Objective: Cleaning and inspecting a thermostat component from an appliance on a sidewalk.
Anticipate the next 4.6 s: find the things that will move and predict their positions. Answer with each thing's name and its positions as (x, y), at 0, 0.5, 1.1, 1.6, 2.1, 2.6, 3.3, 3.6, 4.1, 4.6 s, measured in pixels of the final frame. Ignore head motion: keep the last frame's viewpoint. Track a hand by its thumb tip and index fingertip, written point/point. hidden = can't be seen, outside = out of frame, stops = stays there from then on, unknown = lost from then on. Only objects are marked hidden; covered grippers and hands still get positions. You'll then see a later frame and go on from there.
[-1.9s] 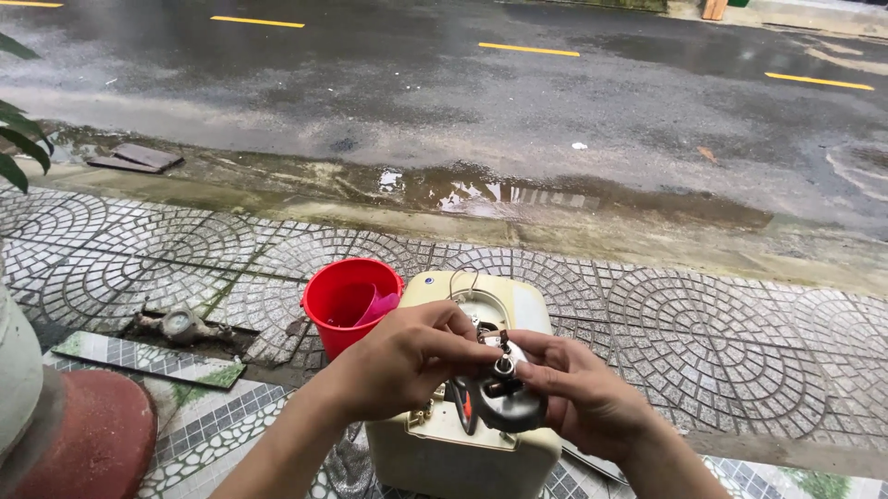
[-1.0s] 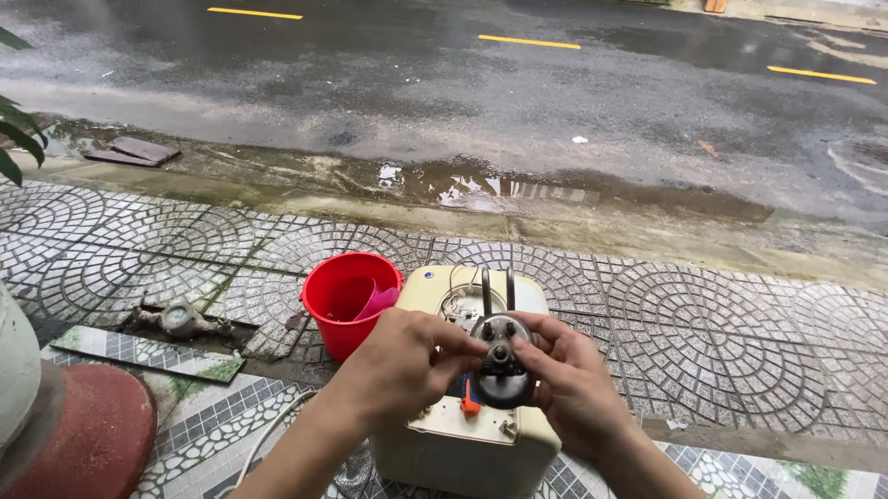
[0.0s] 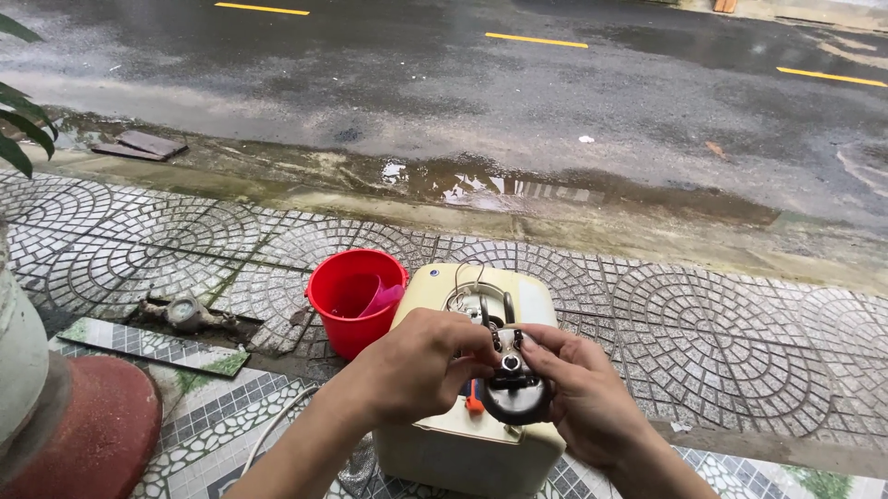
metal heating element with oval flange: (516, 384) (510, 396) (502, 365) (499, 374) (501, 370) (503, 364) (508, 363) (511, 344) (522, 311) (505, 314)
small silver combination wrench: (502, 363) (492, 375) (463, 339) (467, 334) (466, 334) (474, 329) (476, 329) (471, 306) (474, 310) (461, 320)
left hand: (476, 364)/(492, 370) (474, 375)/(488, 377) (494, 376)/(474, 332) (488, 378)/(491, 335) (489, 365)/(502, 329) (501, 345)/(504, 330) (502, 341)/(507, 331) (484, 311)/(487, 297) (489, 318)/(492, 303) (493, 336)/(490, 294)
right hand: (519, 344)/(497, 335) (508, 359)/(489, 358) (502, 354)/(487, 338) (506, 363)/(493, 336) (508, 361)/(493, 329) (508, 364)/(490, 330) (523, 357)/(500, 328) (550, 327)/(527, 319) (586, 308)/(543, 299) (555, 316)/(520, 311)

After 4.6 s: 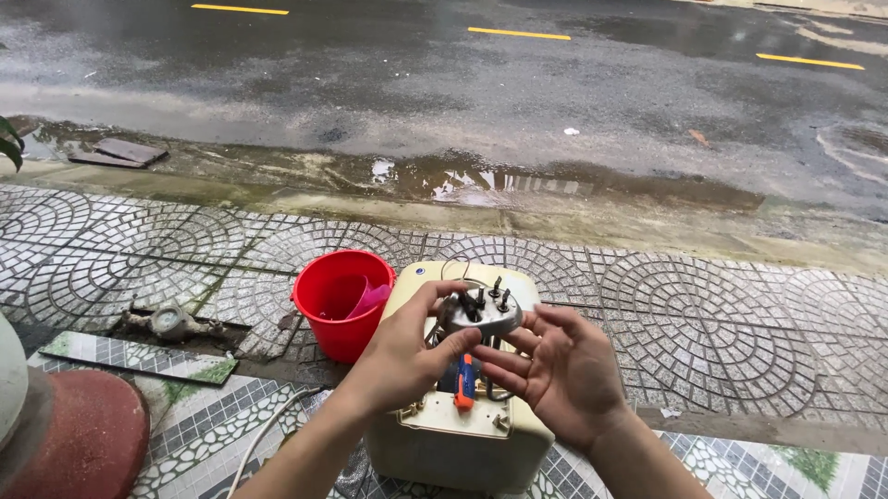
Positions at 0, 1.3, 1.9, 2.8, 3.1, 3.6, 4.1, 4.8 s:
metal heating element with oval flange: (486, 310) (491, 309) (508, 303) (502, 314) (505, 316) (529, 303) (531, 296) (547, 293)
small silver combination wrench: (441, 319) (441, 302) (447, 314) (456, 301) (455, 302) hidden hidden hidden
blue and orange screwdriver: (465, 378) (465, 378) (465, 378) (465, 378) (465, 378) (465, 378) (465, 378) (478, 360)
left hand: (473, 333)/(471, 291) (482, 333)/(476, 291) (481, 317)/(494, 306) (486, 314)/(495, 322) (481, 314)/(499, 315) (447, 324)/(425, 322) (467, 339)/(433, 330) (474, 376)/(436, 374)
right hand: (535, 310)/(501, 307) (500, 339)/(506, 320) (526, 332)/(523, 313) (495, 356)/(518, 280) (495, 352)/(517, 282) (524, 341)/(539, 282) (532, 332)/(545, 280) (542, 333)/(562, 285)

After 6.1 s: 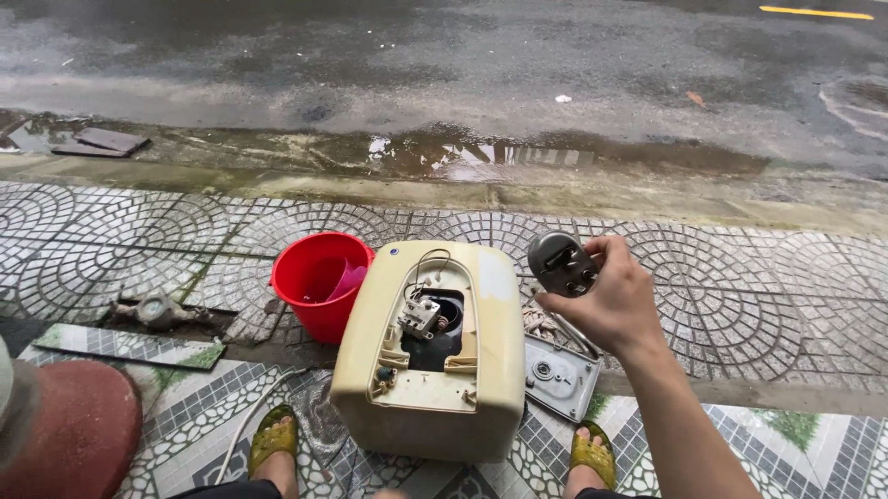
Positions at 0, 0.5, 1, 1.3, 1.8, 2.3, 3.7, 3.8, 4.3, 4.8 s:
metal heating element with oval flange: (562, 263) (536, 283) (525, 297) (514, 299) (504, 298) (540, 291) (577, 305) (580, 303) (514, 316) (469, 319)
small silver combination wrench: hidden hidden (380, 329) (401, 377) (416, 360) (431, 343) (422, 353) stops
white thermostat with wire: (419, 317) (426, 319) (416, 309) (414, 348) (427, 399) stops
black oval rubber gasket: hidden hidden hidden hidden hidden hidden (585, 390) (565, 354) (445, 291) (438, 269)
left hand: (462, 416)/(460, 411) (402, 347)/(430, 308) (406, 345)/(431, 316) (428, 394)/(432, 362) (414, 374)/(428, 353) (411, 364)/(444, 346) (596, 407)/(593, 390) (564, 372)/(575, 362) (442, 332)/(454, 317) (420, 300)/(427, 276)
right hand: (541, 301)/(585, 260) (524, 321)/(553, 275) (522, 337)/(540, 285) (520, 338)/(531, 286) (513, 336)/(518, 281) (547, 330)/(557, 271) (576, 333)/(591, 286) (580, 334)/(592, 280) (504, 362)/(518, 284) (477, 346)/(488, 278)

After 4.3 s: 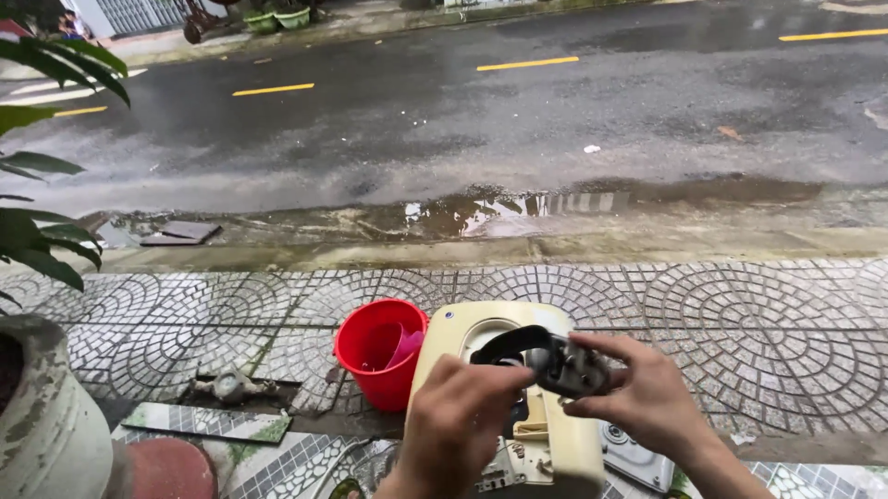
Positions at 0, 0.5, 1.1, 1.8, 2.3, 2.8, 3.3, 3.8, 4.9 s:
metal heating element with oval flange: (569, 367) (527, 374) (539, 363) (539, 372) (533, 375) (516, 370) (505, 359) (503, 368) (506, 376)
black oval rubber gasket: (511, 347) (505, 326) (537, 365) (536, 370) (531, 375) (514, 370) (504, 359) (503, 368) (506, 376)
left hand: (512, 388)/(524, 371) (491, 357)/(496, 333) (524, 391)/(511, 347) (524, 376)/(509, 345) (506, 353)/(511, 344) (495, 349)/(501, 340) (477, 333)/(486, 331) (476, 338)/(496, 344) (452, 333)/(472, 339)
right hand: (566, 416)/(568, 335) (540, 401)/(538, 331) (571, 339)/(548, 339) (564, 348)/(546, 341) (557, 351)/(546, 344) (546, 354)/(543, 347) (537, 369)/(535, 357) (535, 375)/(533, 351) (531, 380)/(532, 352)

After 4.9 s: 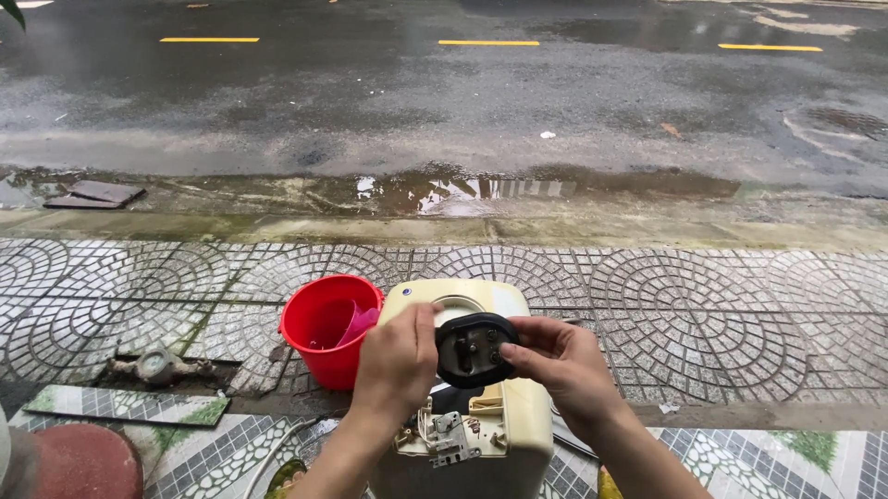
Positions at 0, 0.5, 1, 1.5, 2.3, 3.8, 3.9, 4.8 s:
metal heating element with oval flange: (477, 349) (485, 346) (482, 386) (501, 388) (506, 365) (499, 365) (488, 355) (504, 354)
black oval rubber gasket: (477, 349) (485, 346) (482, 387) (501, 389) (506, 365) (499, 365) (488, 355) (504, 354)
left hand: (424, 305)/(444, 312) (413, 315)/(421, 337) (478, 356)/(486, 354) (483, 347)/(485, 372) (484, 326)/(495, 342) (476, 321)/(491, 347) (461, 313)/(485, 330) (478, 324)/(483, 327)
right hand: (503, 354)/(505, 326) (508, 350)/(513, 325) (504, 365)/(493, 340) (513, 353)/(509, 327) (524, 315)/(531, 308) (516, 327)/(522, 306) (518, 322)/(525, 306) (508, 333)/(496, 328)

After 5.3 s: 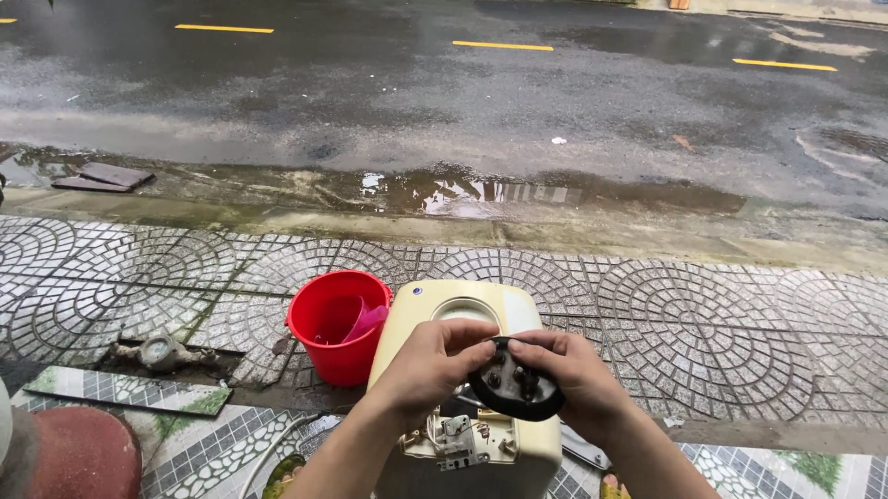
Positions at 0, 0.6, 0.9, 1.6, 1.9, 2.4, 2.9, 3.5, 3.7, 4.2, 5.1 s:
metal heating element with oval flange: (515, 378) (519, 384) (518, 378) (518, 373) (514, 363) (517, 375) (507, 357) (510, 374) (510, 377) (508, 368) (508, 378)
black oval rubber gasket: (515, 378) (519, 384) (518, 378) (518, 373) (514, 363) (517, 375) (507, 357) (510, 374) (510, 377) (508, 368) (508, 378)
left hand: (495, 349)/(500, 333) (502, 348)/(516, 345) (504, 338)/(513, 336) (509, 337)/(516, 339) (499, 329)/(506, 325) (511, 334)/(518, 340) (486, 321)/(498, 324) (497, 329)/(509, 336) (497, 331)/(506, 340) (493, 322)/(504, 335) (511, 334)/(508, 340)
right hand: (510, 350)/(495, 353) (513, 348)/(519, 326) (514, 341)/(519, 312) (519, 328)/(537, 304) (531, 324)/(537, 290) (524, 329)/(534, 295) (534, 321)/(540, 291) (521, 339)/(525, 296) (522, 339)/(523, 301) (528, 346)/(520, 290) (535, 366)/(529, 308)

